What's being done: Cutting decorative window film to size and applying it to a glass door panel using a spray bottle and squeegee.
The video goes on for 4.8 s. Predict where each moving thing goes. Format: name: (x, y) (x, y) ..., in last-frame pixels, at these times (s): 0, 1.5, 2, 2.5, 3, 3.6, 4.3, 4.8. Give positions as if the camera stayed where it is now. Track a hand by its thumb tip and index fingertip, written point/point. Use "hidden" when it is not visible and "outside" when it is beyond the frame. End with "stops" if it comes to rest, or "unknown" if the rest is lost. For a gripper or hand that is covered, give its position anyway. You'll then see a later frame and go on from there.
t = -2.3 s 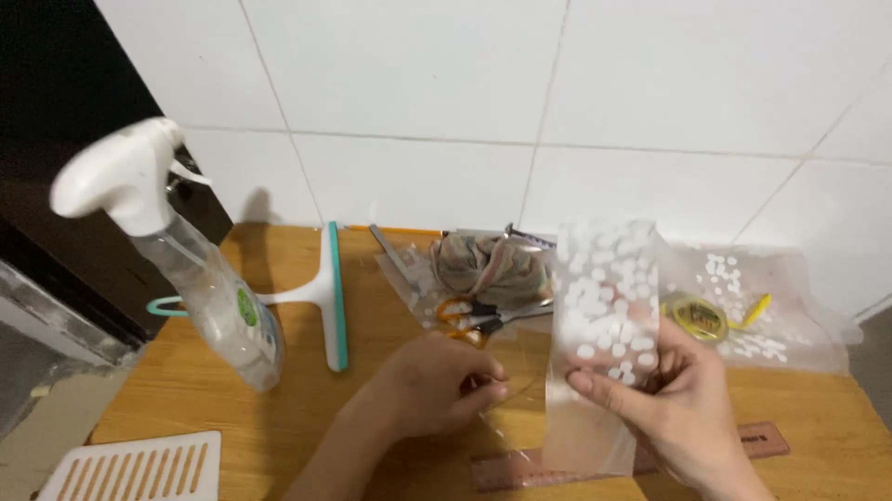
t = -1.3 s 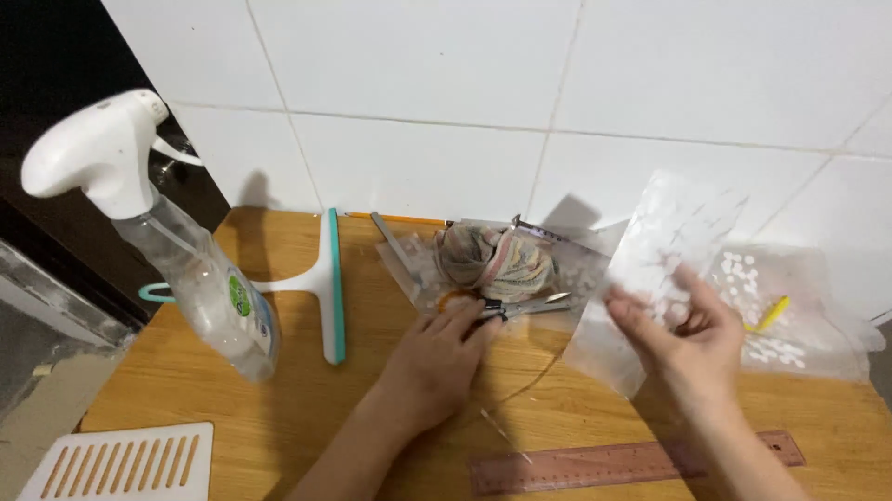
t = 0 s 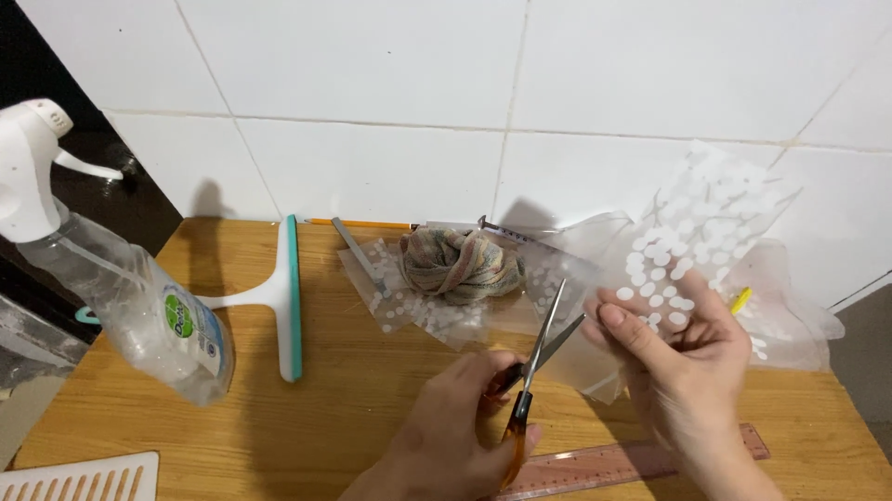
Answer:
frosted floral window film strip: (666, 267) (636, 193) (645, 193) (643, 192) (652, 186) (649, 189) (650, 189) (639, 193)
orange-handled scissors: (527, 376) (491, 343) stops
left hand: (537, 429)/(525, 371) (510, 393)/(497, 324) (516, 401)/(503, 338) (515, 395)/(503, 347) stops
right hand: (614, 322)/(667, 268) (587, 273)/(641, 145) (592, 273)/(650, 147) (587, 274)/(650, 148) (596, 270)/(661, 143) (592, 273)/(658, 146) (592, 272)/(656, 147) (587, 277)/(644, 151)

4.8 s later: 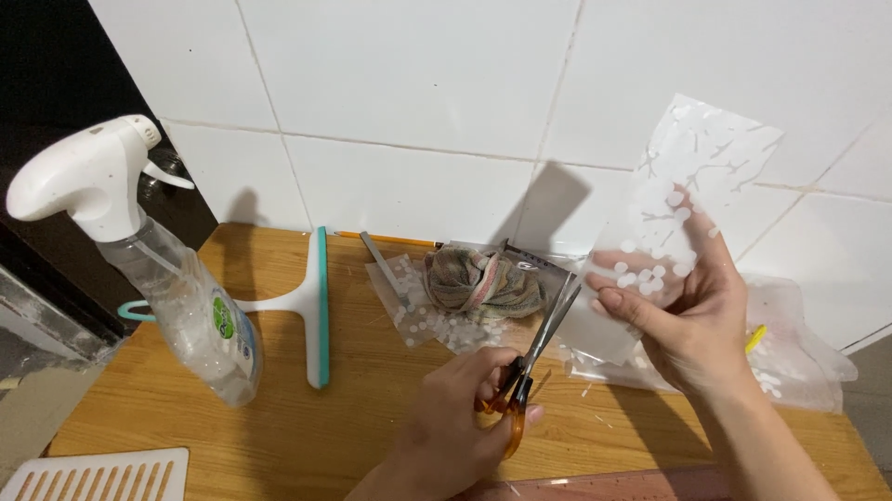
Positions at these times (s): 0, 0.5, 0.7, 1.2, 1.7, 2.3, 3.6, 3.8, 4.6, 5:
frosted floral window film strip: (666, 231) (660, 233) (658, 234) (653, 239) (650, 242) (644, 246) (636, 247) (634, 248) (630, 250) (625, 254)
right hand: (613, 307)/(672, 192) (609, 310)/(672, 193) (606, 311)/(668, 193) (600, 315)/(655, 199) (596, 318)/(648, 204) (591, 320)/(649, 205) (592, 306)/(641, 208) (591, 311)/(647, 214) (589, 309)/(629, 227) (583, 311)/(637, 227)

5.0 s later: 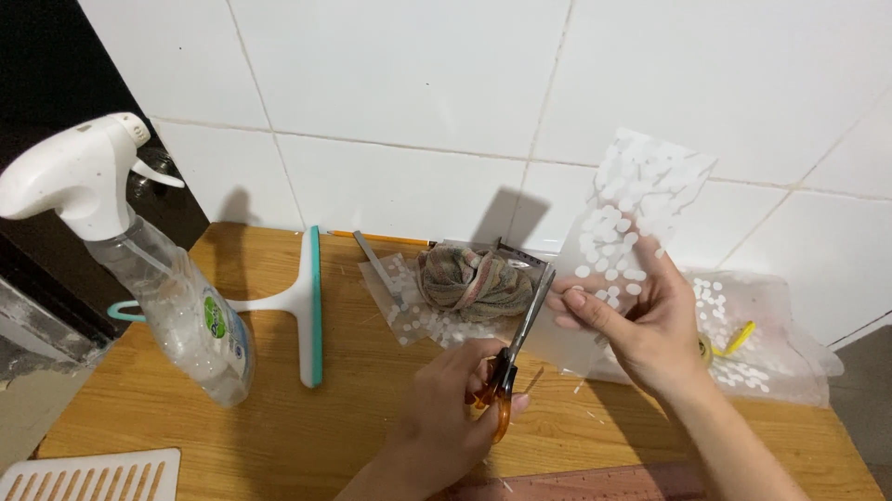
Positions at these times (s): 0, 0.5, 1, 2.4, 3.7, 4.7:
frosted floral window film strip: (616, 250) (609, 254) (600, 258) (587, 267) (582, 281) (572, 286)
left hand: (523, 401)/(508, 356) (523, 399)/(509, 355) (522, 400)/(508, 357) (520, 396)/(502, 347) (518, 395)/(499, 344) (516, 394)/(497, 341)
right hand: (574, 308)/(628, 224) (570, 311)/(618, 224) (564, 315)/(610, 247) (552, 319)/(545, 298) (545, 321)/(533, 310) (537, 327)/(525, 320)

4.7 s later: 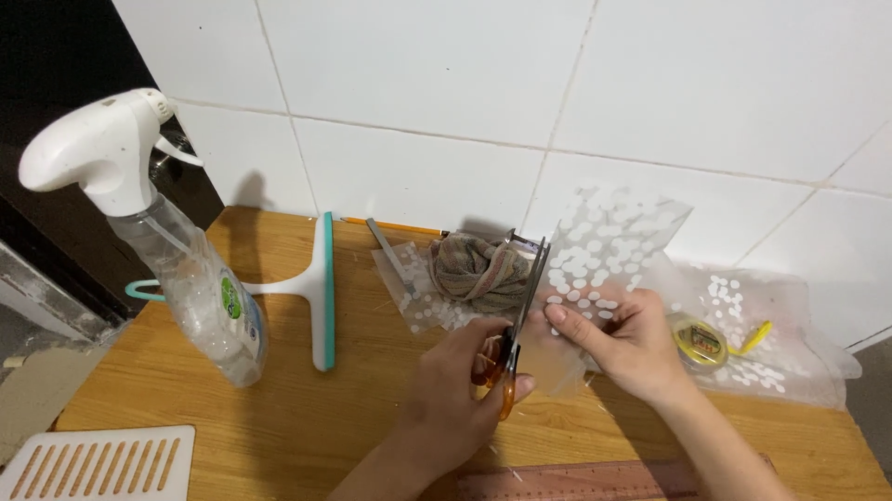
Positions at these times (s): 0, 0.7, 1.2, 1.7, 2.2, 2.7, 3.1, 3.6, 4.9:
frosted floral window film strip: (590, 278) (586, 281) (584, 283) (579, 283) (572, 288) (567, 292) (573, 303) (563, 341) (581, 333)
orange-handled scissors: (514, 337) (511, 337) (512, 335) (510, 333) (507, 330) (502, 326) (457, 294) (419, 303) (450, 328)
left hand: (529, 384)/(511, 332) (527, 380)/(511, 333) (527, 379)/(510, 331) (526, 378)/(508, 330) (526, 375)/(506, 326) (525, 367)/(503, 319) (488, 328)/(472, 293) (481, 337)/(449, 301) (519, 382)/(486, 335)
right hand: (552, 318)/(541, 311) (547, 321)/(537, 325) (547, 322)/(535, 319) (543, 326)/(532, 325) (537, 331)/(530, 331) (534, 334)/(525, 335) (544, 330)/(532, 345) (546, 376)/(557, 408) (569, 354)/(571, 382)

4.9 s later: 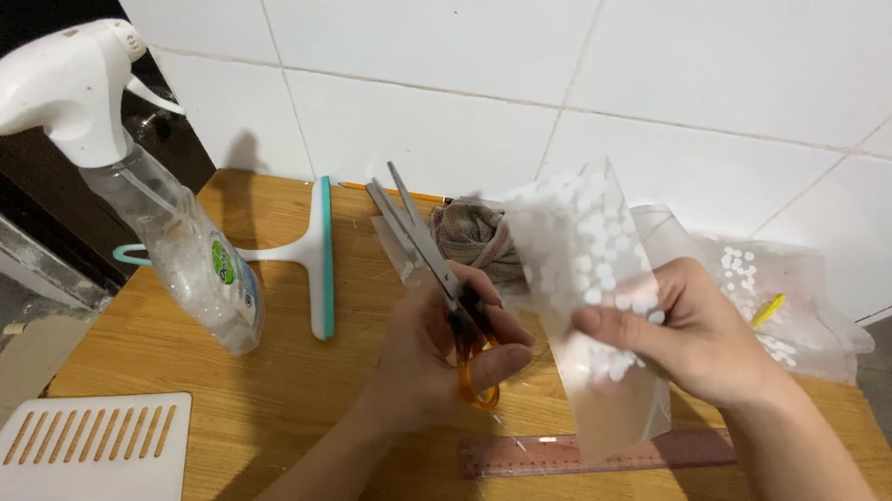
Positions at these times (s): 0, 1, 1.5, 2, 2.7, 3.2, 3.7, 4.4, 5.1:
frosted floral window film strip: (594, 303) (598, 266) (609, 304) (584, 324) (549, 308) (556, 284) (590, 262) (594, 254) (695, 213)
orange-handled scissors: (454, 296) (479, 299) (484, 304) (461, 281) (431, 274) (456, 285) (450, 278) (473, 301) (529, 336)
left hand: (527, 354)/(492, 304) (525, 357)/(505, 313) (528, 367)/(510, 324) (513, 334)/(494, 295) (500, 314)/(468, 280) (510, 327)/(487, 293) (503, 310)/(486, 284) (512, 327)/(496, 298) (539, 386)/(513, 361)
right hand: (581, 325)/(581, 354) (581, 295)/(566, 296) (594, 289)/(590, 284) (582, 308)/(574, 298) (602, 254)/(591, 201) (556, 321)/(623, 161) (593, 289)/(742, 130) (556, 301)/(628, 184) (650, 247)/(765, 116)

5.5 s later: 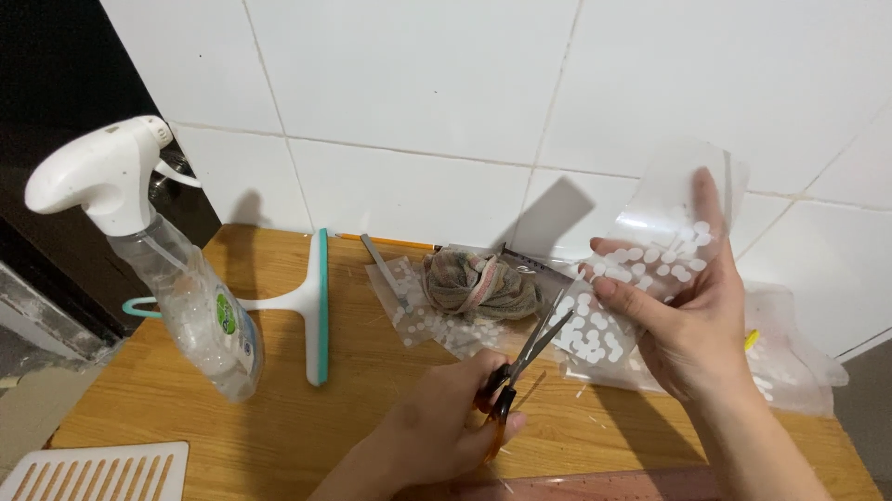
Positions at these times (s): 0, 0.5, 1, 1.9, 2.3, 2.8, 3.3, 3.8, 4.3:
frosted floral window film strip: (651, 259) (646, 259) (647, 260) (641, 262) (640, 261) (634, 265) (626, 268) (619, 272) (612, 277)
right hand: (606, 291)/(704, 175) (602, 291)/(699, 179) (604, 294)/(697, 179) (598, 299)/(687, 179) (600, 299)/(686, 180) (588, 303)/(678, 184) (582, 308)/(664, 189) (577, 306)/(651, 192) (569, 314)/(643, 195)

